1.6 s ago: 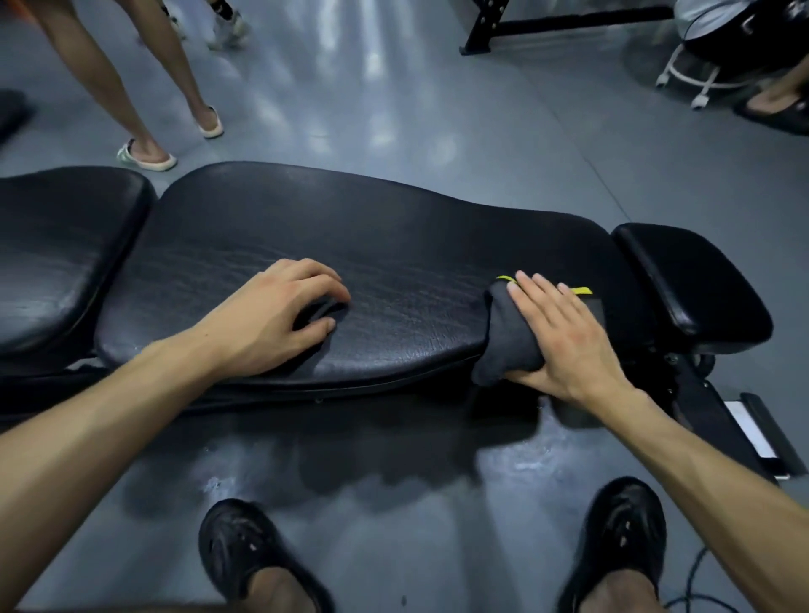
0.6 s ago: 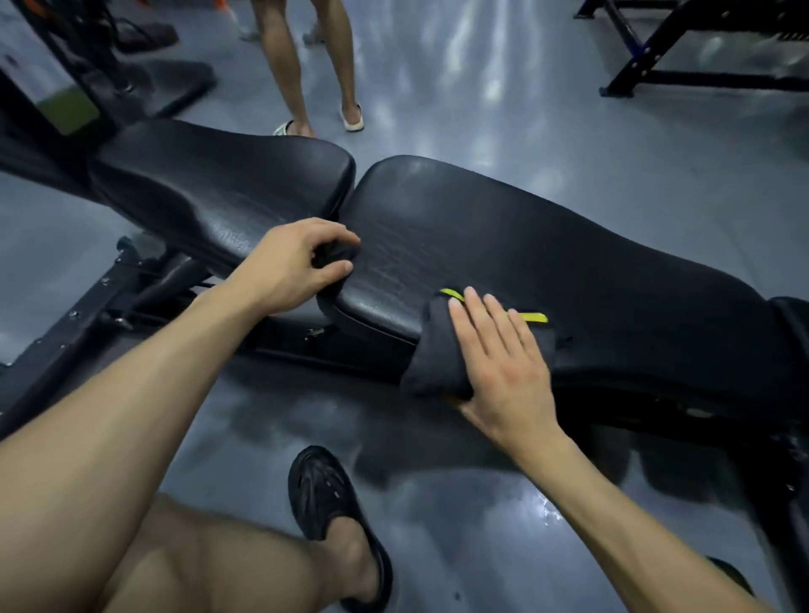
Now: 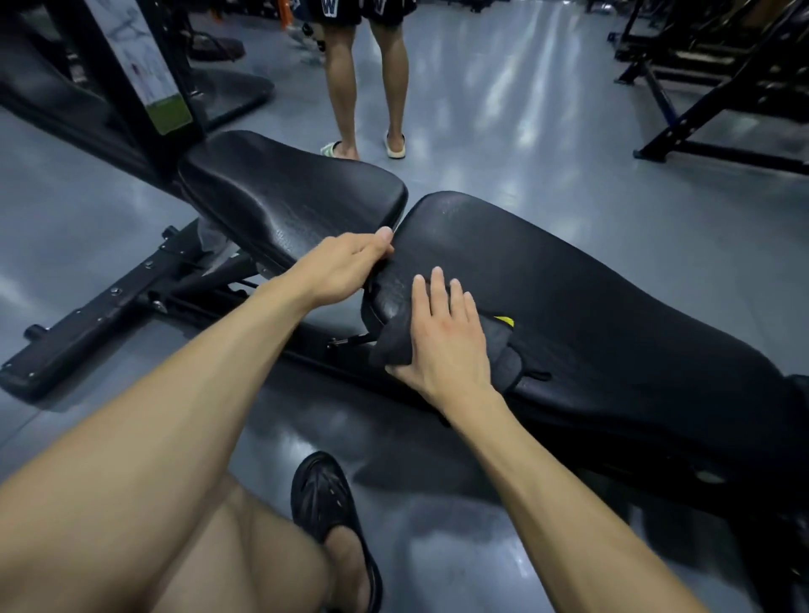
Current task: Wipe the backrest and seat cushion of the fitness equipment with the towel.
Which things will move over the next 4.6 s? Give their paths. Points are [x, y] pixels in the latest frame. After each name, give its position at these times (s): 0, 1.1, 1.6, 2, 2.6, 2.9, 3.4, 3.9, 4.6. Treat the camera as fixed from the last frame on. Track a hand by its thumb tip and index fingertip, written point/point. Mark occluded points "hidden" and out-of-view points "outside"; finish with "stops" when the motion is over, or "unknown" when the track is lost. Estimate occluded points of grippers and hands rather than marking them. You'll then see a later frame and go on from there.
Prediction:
dark grey towel with yellow trim: [445, 344] [431, 348] [432, 342] [408, 300] [393, 282] [399, 264] [412, 244] [414, 226] [420, 198]
left hand: [391, 226]/[395, 255] [322, 245]/[314, 275] [310, 240]/[319, 248] [304, 242]/[311, 237] [305, 239]/[314, 251] [311, 239]/[321, 248] [323, 211]/[330, 221] [321, 214]/[329, 218] [321, 196]/[327, 207]
right hand: [388, 364]/[423, 273] [376, 369]/[405, 279] [394, 365]/[412, 287] [347, 299]/[387, 239] [372, 258]/[376, 233] [378, 245]/[398, 217] [391, 217]/[406, 173] [411, 207]/[409, 204] [416, 194]/[407, 186]

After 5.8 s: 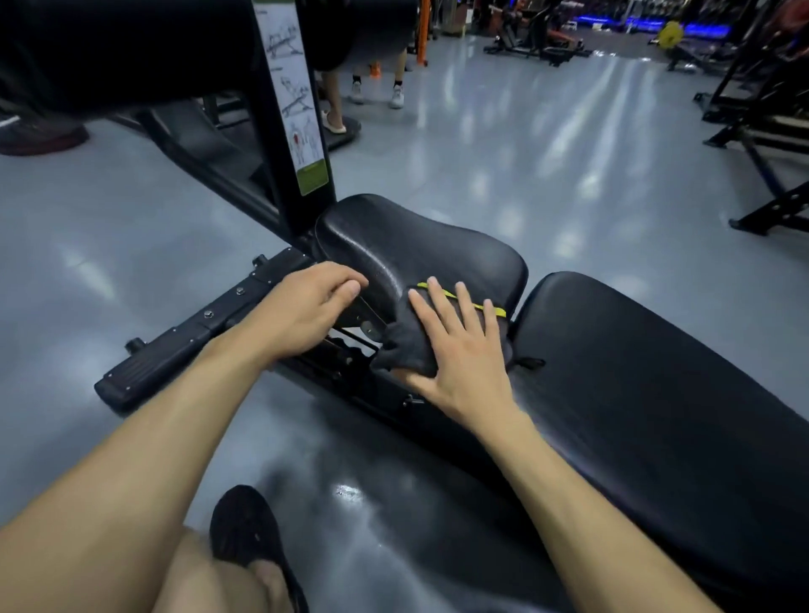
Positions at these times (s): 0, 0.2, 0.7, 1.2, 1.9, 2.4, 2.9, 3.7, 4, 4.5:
dark grey towel with yellow trim: [442, 334] [448, 345] [393, 303] [357, 251] [341, 231] [349, 214] [340, 227] [327, 220] [329, 218] [425, 217]
left hand: [354, 284]/[366, 282] [332, 274]/[344, 275] [299, 280]/[312, 263] [288, 256]/[302, 246] [271, 244]/[285, 236] [274, 207]/[294, 214] [281, 210]/[298, 214] [268, 186]/[296, 183] [287, 178]/[314, 174] [315, 204]/[331, 195]
right hand: [394, 372]/[417, 292] [407, 388]/[423, 309] [370, 334]/[358, 265] [318, 277]/[309, 210] [292, 242]/[316, 191] [300, 207]/[331, 195] [315, 260]/[323, 200] [290, 224]/[314, 224] [288, 204]/[317, 216] [420, 199]/[444, 225]

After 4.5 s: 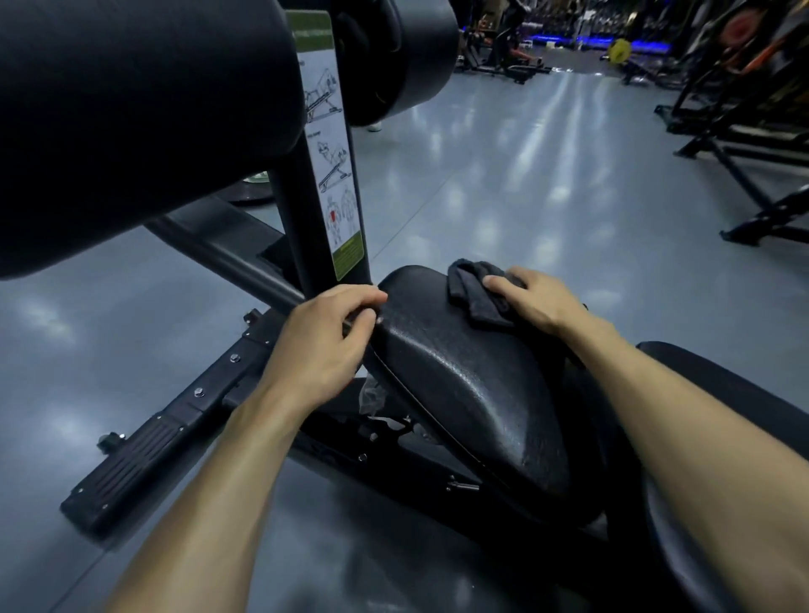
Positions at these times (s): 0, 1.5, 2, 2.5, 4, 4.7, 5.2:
dark grey towel with yellow trim: [487, 294] [571, 317] [607, 356] outside [706, 366] [720, 364] [699, 357]
left hand: [369, 307]/[388, 292] [455, 309]/[475, 306] [486, 335]/[525, 333] [570, 384]/[597, 385] [601, 367]/[616, 366] [606, 365]/[614, 359] [601, 363]/[606, 345]
right hand: [485, 278]/[505, 300] [562, 300]/[592, 325] [622, 381]/[644, 359] outside [696, 335]/[699, 362] [730, 344]/[720, 378] [700, 349]/[690, 361]

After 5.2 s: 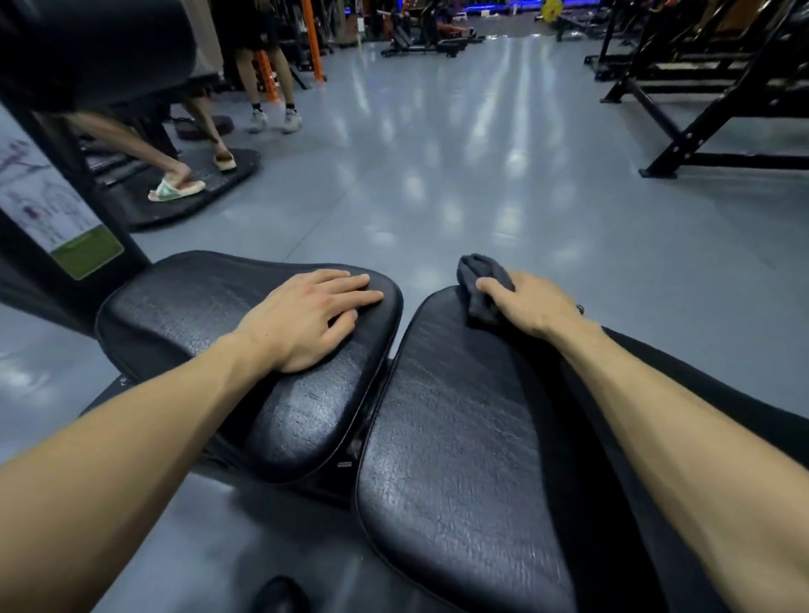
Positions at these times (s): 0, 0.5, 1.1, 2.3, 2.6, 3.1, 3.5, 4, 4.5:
dark grey towel with yellow trim: [490, 291] [492, 292] [731, 384] [735, 388] [649, 350] [754, 398] [786, 409] outside [789, 414]
left hand: [353, 314]/[379, 295] [353, 310]/[378, 291] [562, 374]/[566, 345] [548, 358]/[549, 341] [552, 358]/[553, 339] [751, 421]/[747, 412] [768, 430]/[763, 430] [788, 469]/[769, 435] [799, 477]/[776, 434]
right hand: [481, 283]/[492, 297] [473, 278]/[490, 294] [730, 364]/[735, 399] [748, 373]/[764, 413] [649, 342]/[651, 357] [755, 380]/[774, 414] [801, 401]/outside outside [793, 428]/[752, 396]

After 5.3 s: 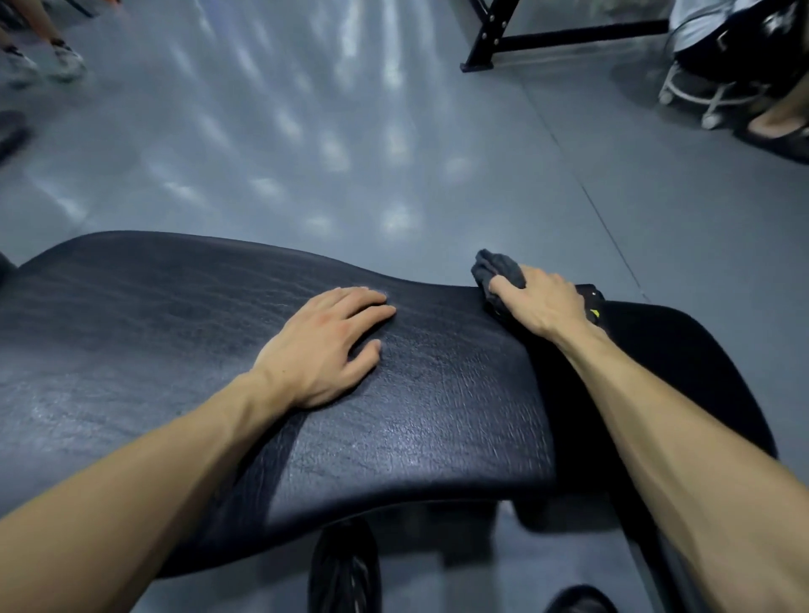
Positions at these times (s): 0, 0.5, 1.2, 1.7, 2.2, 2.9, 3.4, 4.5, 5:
dark grey towel with yellow trim: [508, 286] [592, 338] [619, 342] [576, 301] [587, 299] [640, 289] [713, 331] [705, 413] [672, 364]
left hand: [378, 343]/[387, 311] [390, 349]/[405, 317] [535, 395]/[549, 368] [539, 387]/[550, 363] [544, 382]/[554, 360] [544, 379]/[554, 360] [541, 379]/[553, 359] stops
right hand: [493, 282]/[514, 301] [579, 356]/[588, 350] [623, 368]/[621, 343] [580, 321]/[587, 315] [579, 308]/[588, 312] [622, 288]/[630, 301] [686, 303]/[684, 336] [683, 453]/[693, 397] [639, 394]/[649, 338]

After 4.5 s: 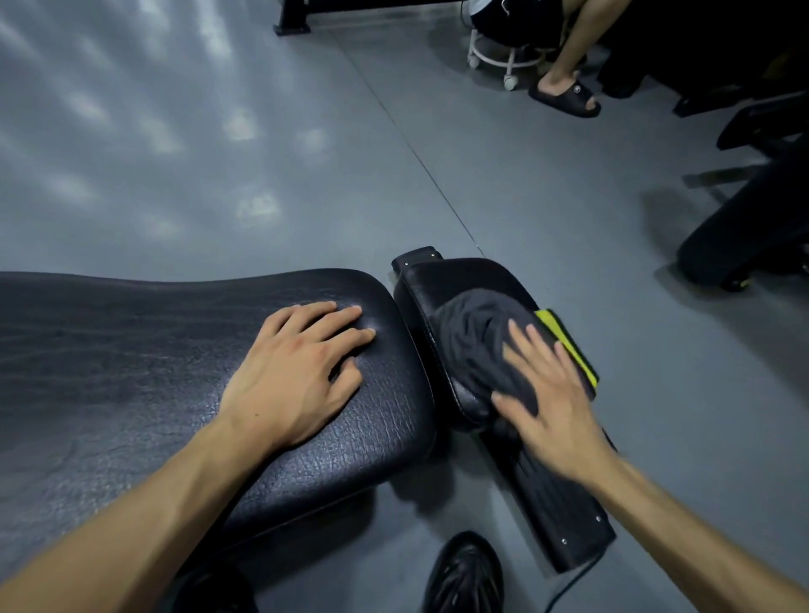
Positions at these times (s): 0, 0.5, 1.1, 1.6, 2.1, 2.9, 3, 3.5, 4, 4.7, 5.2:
dark grey towel with yellow trim: [506, 351] [473, 313] [461, 331] [513, 350] [503, 351] [385, 390] [386, 416] [250, 475] [237, 478] [225, 304] [266, 341]
left hand: [349, 363]/[365, 338] [348, 363]/[364, 335] [349, 362]/[365, 335] [350, 362]/[367, 336] [305, 464]/[327, 431] [78, 545]/[117, 473] [63, 522]/[102, 461] [69, 506]/[107, 462] [66, 501]/[105, 460] [20, 514]/[32, 486] outside/[63, 456]
right hand: [493, 394]/[497, 338] [450, 349]/[453, 292] [436, 395]/[422, 335] [490, 407]/[497, 340] [502, 399]/[501, 335] [375, 386]/[385, 345] [313, 453]/[343, 361] [190, 573]/[157, 476] [224, 570]/[150, 486] [174, 313]/[175, 262] [209, 355]/[220, 296]

